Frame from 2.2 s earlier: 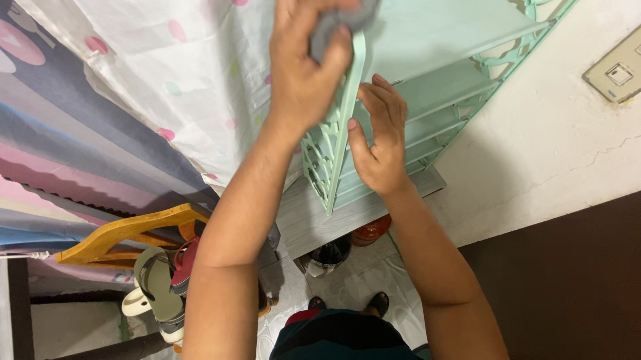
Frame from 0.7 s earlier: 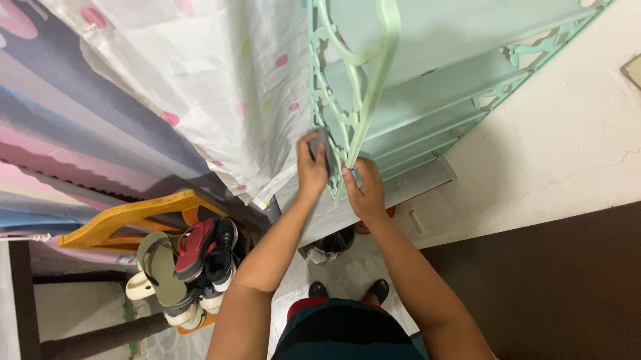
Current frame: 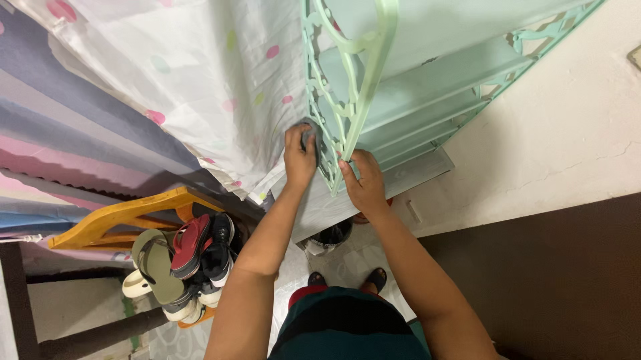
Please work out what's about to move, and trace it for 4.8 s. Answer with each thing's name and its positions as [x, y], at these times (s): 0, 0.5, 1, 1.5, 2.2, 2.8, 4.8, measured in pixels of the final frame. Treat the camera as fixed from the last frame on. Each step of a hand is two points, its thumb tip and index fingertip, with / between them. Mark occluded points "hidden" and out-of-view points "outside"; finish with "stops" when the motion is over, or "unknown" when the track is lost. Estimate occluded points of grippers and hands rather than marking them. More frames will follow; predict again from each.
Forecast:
gray cleaning cloth: [309, 135] [325, 179] [317, 133] [336, 177] [328, 177] [313, 164] hidden
left hand: [312, 140]/[309, 130] [327, 166]/[328, 160] [316, 124]/[312, 115] [339, 175]/[333, 166] [328, 174]/[324, 168] [315, 164]/[309, 156] unknown
right hand: [341, 162]/[341, 155] [342, 162]/[341, 154] [343, 160]/[342, 153] [351, 157]/[344, 149] [350, 158]/[344, 151] [348, 159]/[345, 154] [361, 157]/[345, 149]

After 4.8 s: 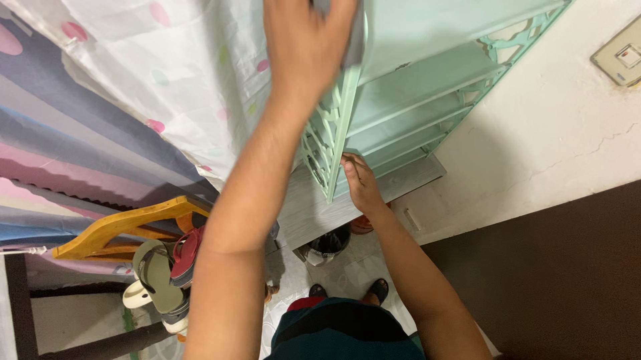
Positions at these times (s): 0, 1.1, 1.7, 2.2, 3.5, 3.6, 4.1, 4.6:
gray cleaning cloth: hidden [321, 195] [291, 124] [302, 88] [346, 161] [376, 166] [506, 100] [516, 48]
right hand: [348, 161]/[333, 155] [338, 168]/[332, 157] [331, 169]/[329, 157] [327, 166]/[328, 157] [356, 183]/[350, 163] [381, 181]/[365, 162] [519, 117]/[515, 89] [523, 53]/[517, 40]

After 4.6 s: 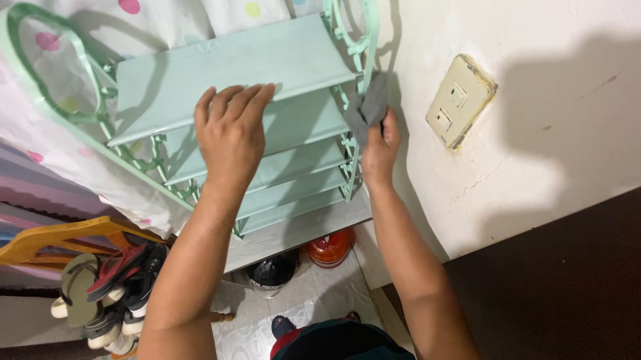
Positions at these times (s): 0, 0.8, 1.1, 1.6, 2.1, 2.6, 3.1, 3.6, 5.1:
gray cleaning cloth: [368, 108] [381, 62] [373, 57] [335, 5] [325, 26] [351, 40] [367, 112] [333, 102] [359, 154]
left hand: [254, 103]/[267, 85] [260, 107]/[262, 95] [259, 106]/[261, 94] [262, 109]/[260, 96] [262, 108]/[262, 97] [261, 108]/[259, 95] [260, 108]/[259, 97] [265, 124]/[258, 95] [283, 151]/[284, 138]
right hand: [373, 114]/[370, 101] [381, 71]/[378, 54] [358, 79]/[369, 54] outside [328, 1]/outside [364, 50]/[358, 44] [360, 119]/[363, 107] [335, 62]/[336, 58] [352, 163]/[350, 152]

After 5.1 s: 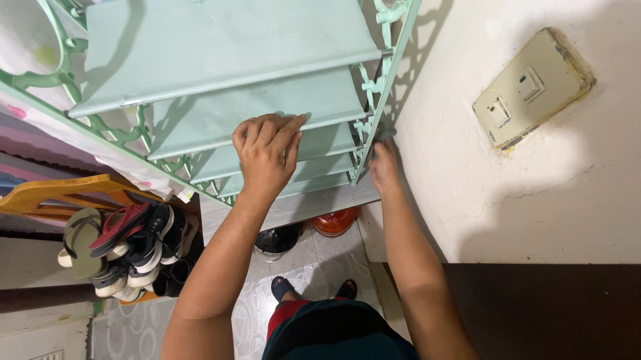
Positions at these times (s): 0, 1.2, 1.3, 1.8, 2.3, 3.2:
gray cleaning cloth: [383, 135] hidden hidden [378, 160] [365, 160] [167, 149]
left hand: [300, 132]/[302, 117] [301, 132]/[302, 117] [301, 132]/[302, 117] [302, 130]/[305, 114] [298, 139]/[299, 119] [173, 174]/[151, 166]
right hand: [374, 144]/[373, 132] [363, 133]/[357, 129] [361, 141]/[357, 137] [372, 171]/[373, 159] [368, 160]/[372, 155] [178, 161]/[179, 143]

